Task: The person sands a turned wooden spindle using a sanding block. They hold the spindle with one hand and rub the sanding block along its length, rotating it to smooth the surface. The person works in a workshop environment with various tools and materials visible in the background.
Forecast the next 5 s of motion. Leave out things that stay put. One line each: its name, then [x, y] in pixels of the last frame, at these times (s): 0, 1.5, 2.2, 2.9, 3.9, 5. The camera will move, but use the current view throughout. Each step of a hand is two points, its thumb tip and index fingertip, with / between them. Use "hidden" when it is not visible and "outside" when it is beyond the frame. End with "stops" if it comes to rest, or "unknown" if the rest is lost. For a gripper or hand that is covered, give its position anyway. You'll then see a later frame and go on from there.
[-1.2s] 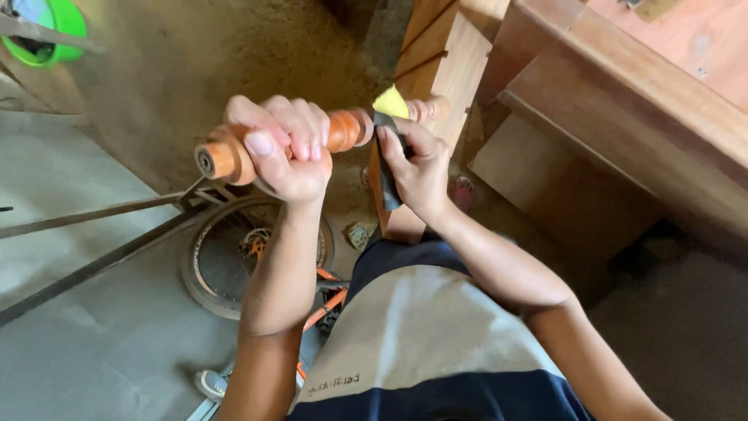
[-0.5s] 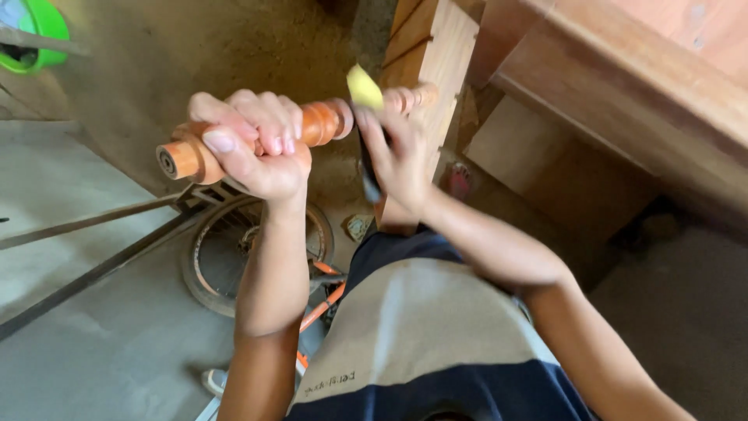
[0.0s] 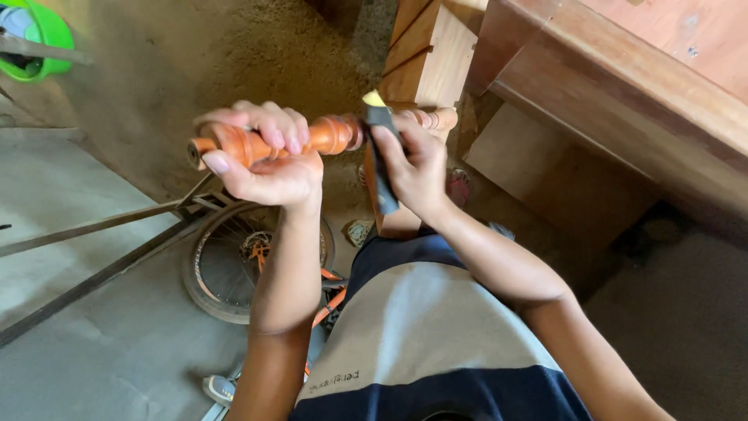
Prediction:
turned wooden spindle: [324, 136] [318, 140] [317, 143] [309, 129] [326, 139] [322, 143]
yellow and black sandpaper: [380, 134] [376, 119] [375, 120] [372, 131] [367, 108] [379, 153]
left hand: [204, 162]/[239, 125] [233, 197]/[261, 155] [218, 198]/[249, 158] [193, 181]/[234, 146] [170, 188]/[237, 143] [175, 191]/[238, 148]
right hand: [379, 127]/[376, 133] [369, 117]/[366, 121] [366, 118]/[367, 124] [373, 151]/[361, 138] [368, 108]/[364, 121] [384, 173]/[368, 165]

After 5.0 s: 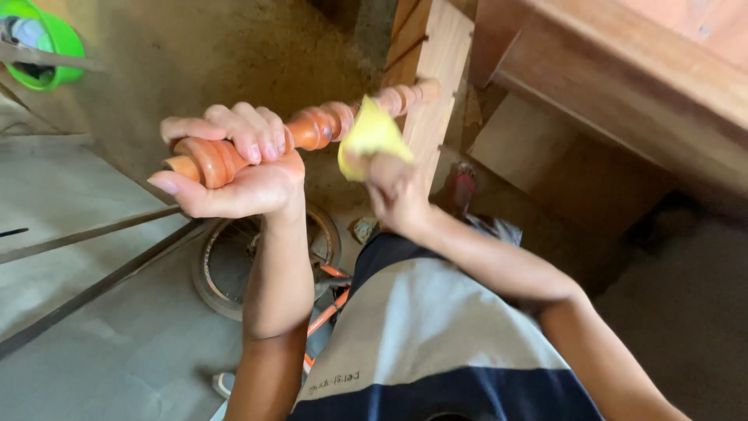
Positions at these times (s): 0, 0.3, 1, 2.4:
turned wooden spindle: [304, 129] [307, 123] [315, 130] [312, 149]
yellow and black sandpaper: [372, 140] [352, 77] [369, 76] [364, 110]
left hand: [155, 179]/[219, 136] [162, 182]/[224, 136] [182, 195]/[235, 144] [172, 193]/[235, 161]
right hand: [378, 161]/[361, 153] [366, 119]/[350, 96] [368, 134]/[355, 103] [366, 108]/[363, 119]

